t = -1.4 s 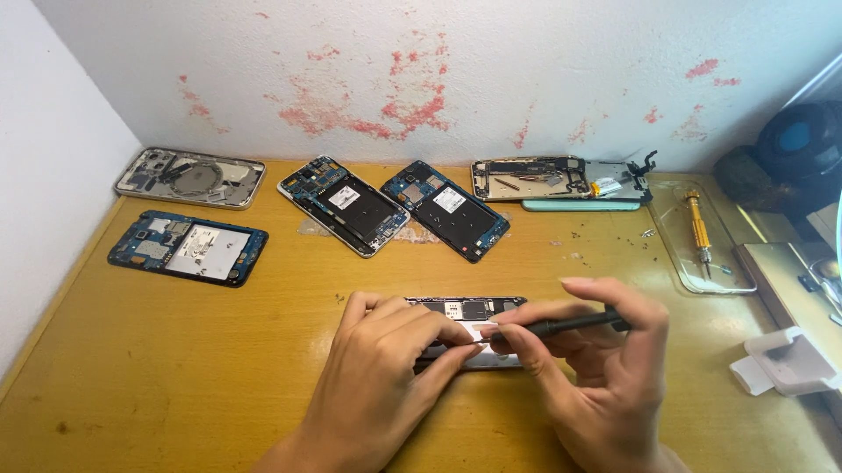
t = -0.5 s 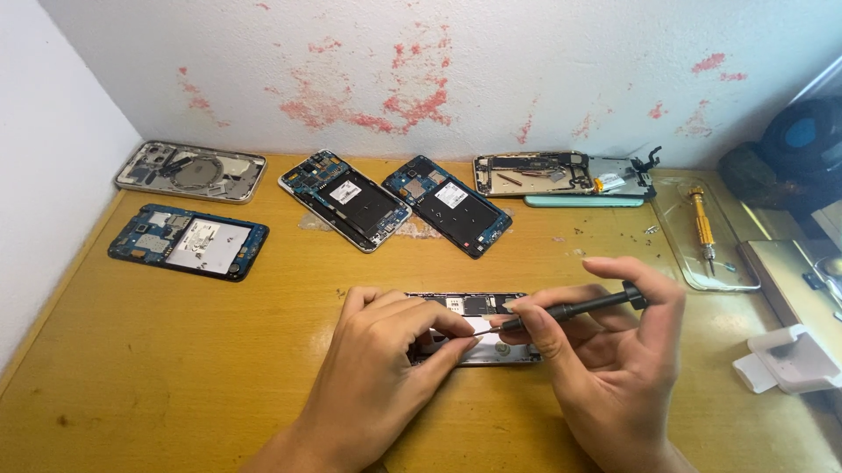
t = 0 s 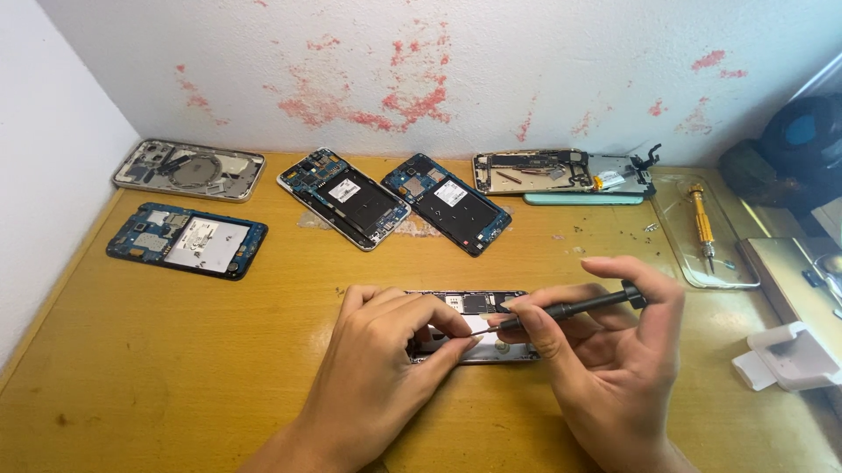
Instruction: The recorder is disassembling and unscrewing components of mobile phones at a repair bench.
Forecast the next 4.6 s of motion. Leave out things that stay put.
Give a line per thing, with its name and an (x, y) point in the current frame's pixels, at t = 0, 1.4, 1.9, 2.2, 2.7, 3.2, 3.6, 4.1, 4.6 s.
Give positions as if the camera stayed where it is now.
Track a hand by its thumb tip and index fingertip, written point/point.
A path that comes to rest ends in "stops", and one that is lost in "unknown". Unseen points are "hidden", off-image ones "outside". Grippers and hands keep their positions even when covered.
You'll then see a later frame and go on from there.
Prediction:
black precision screwdriver: (574, 307) (591, 296) (605, 297) (602, 297) (597, 300) (594, 293) (597, 292) (593, 290) (577, 294)
left hand: (467, 346)/(456, 340) (475, 357)/(460, 312) (478, 373)/(439, 293) (478, 373)/(441, 293) (478, 375)/(439, 293) stops
right hand: (532, 317)/(591, 262) (550, 301)/(630, 236) (565, 294)/(623, 236) (563, 294)/(619, 236) (558, 296)/(612, 242) (560, 301)/(606, 234) (560, 299)/(609, 232) (555, 300)/(601, 232) (544, 301)/(576, 246)

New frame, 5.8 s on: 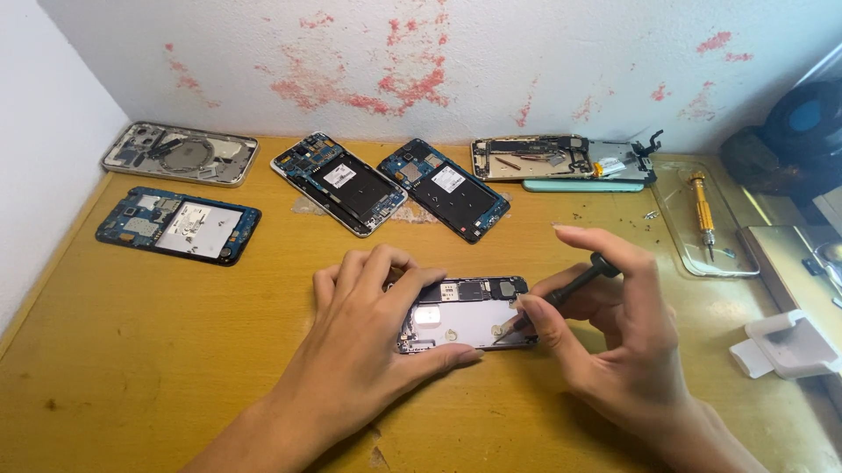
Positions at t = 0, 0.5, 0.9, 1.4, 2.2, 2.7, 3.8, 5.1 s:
black precision screwdriver: (560, 296) (566, 293) (563, 303) (558, 309) (597, 268) (594, 266) (571, 267) (735, 196)
left hand: (472, 362)/(437, 277) (471, 365)/(458, 326) (461, 360)/(457, 339) (457, 357)/(451, 336) (476, 369)/(443, 272) (469, 362)/(438, 278) stops
right hand: (533, 306)/(574, 230) (538, 301)/(592, 232) (531, 311)/(587, 247) (524, 323)/(579, 259) (559, 277)/(641, 208) (561, 266)/(617, 209) (536, 275)/(580, 219) (708, 193)/(772, 154)

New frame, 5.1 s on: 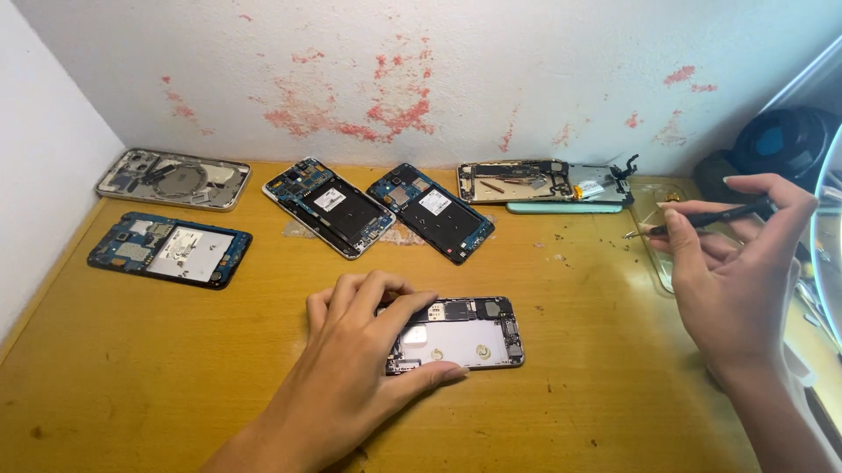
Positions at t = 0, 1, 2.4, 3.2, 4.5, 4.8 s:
black precision screwdriver: (704, 219) (567, 277) (533, 310) (573, 307) (688, 226) (686, 226)
left hand: (459, 379)/(428, 300) (455, 364)/(442, 322) (450, 365)/(442, 339) (460, 380)/(445, 309) stops
right hand: (680, 216)/(734, 182) (540, 284)/(587, 233) (508, 326)/(554, 269) (538, 307)/(587, 246) (650, 229)/(715, 182) (657, 226)/(709, 188)

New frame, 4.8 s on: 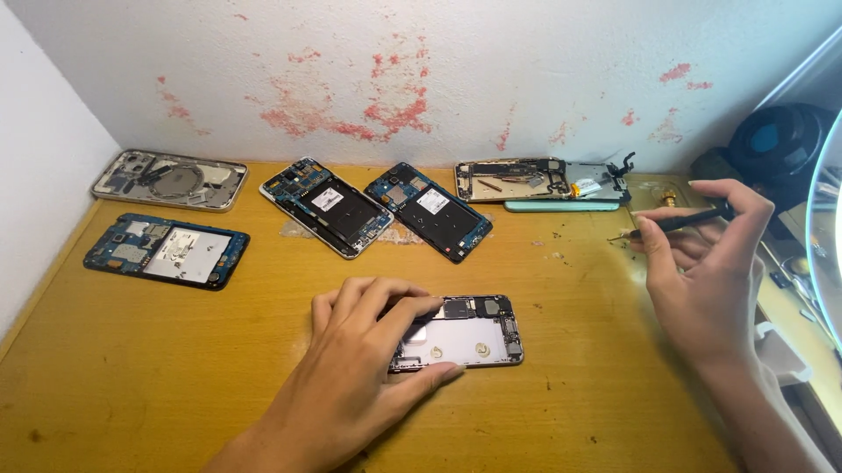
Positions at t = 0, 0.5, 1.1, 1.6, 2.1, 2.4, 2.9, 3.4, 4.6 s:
black precision screwdriver: (679, 222) (661, 234) (523, 296) (524, 297) (538, 292) (586, 283) (575, 289) (565, 297) (549, 302)
left hand: (453, 377)/(435, 305) (451, 367)/(435, 308) (449, 365)/(442, 329) (446, 362)/(439, 339) (452, 372)/(442, 322) (456, 372)/(435, 311) stops
right hand: (650, 223)/(701, 184) (632, 228)/(690, 188) (515, 305)/(542, 248) (515, 308)/(541, 253) (524, 301)/(558, 243) (551, 290)/(619, 217) (538, 301)/(597, 232) (528, 303)/(589, 241) (560, 292)/(559, 238)

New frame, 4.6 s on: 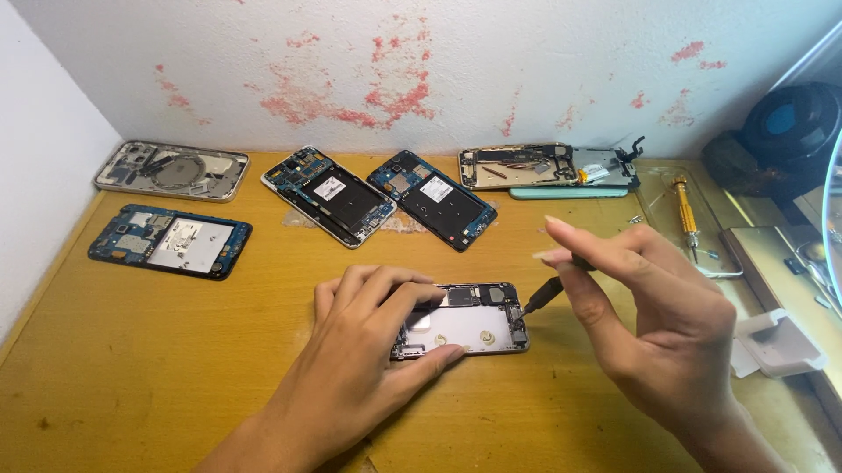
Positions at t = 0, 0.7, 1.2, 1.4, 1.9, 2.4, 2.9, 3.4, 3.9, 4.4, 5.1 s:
black precision screwdriver: (551, 288) (726, 194) (691, 206) (692, 205) (543, 280) (531, 289) (527, 292) (530, 295) (579, 290) (574, 296) (552, 309)
left hand: (455, 358)/(437, 298) (453, 358)/(435, 302) (453, 358)/(436, 302) (453, 359)/(436, 302) (456, 359)/(444, 304) (450, 360)/(443, 335) (448, 365)/(447, 337) (442, 363)/(441, 338) (452, 365)/(437, 293) stops
right hand: (562, 278)/(561, 222) (692, 194)/(773, 148) (666, 207)/(718, 165) (664, 206)/(725, 161) (535, 287)/(558, 230) (522, 299)/(546, 242) (516, 304)/(540, 248) (510, 315)/(547, 257) (545, 299)/(589, 225) (540, 301)/(577, 237) (559, 288)/(544, 249)

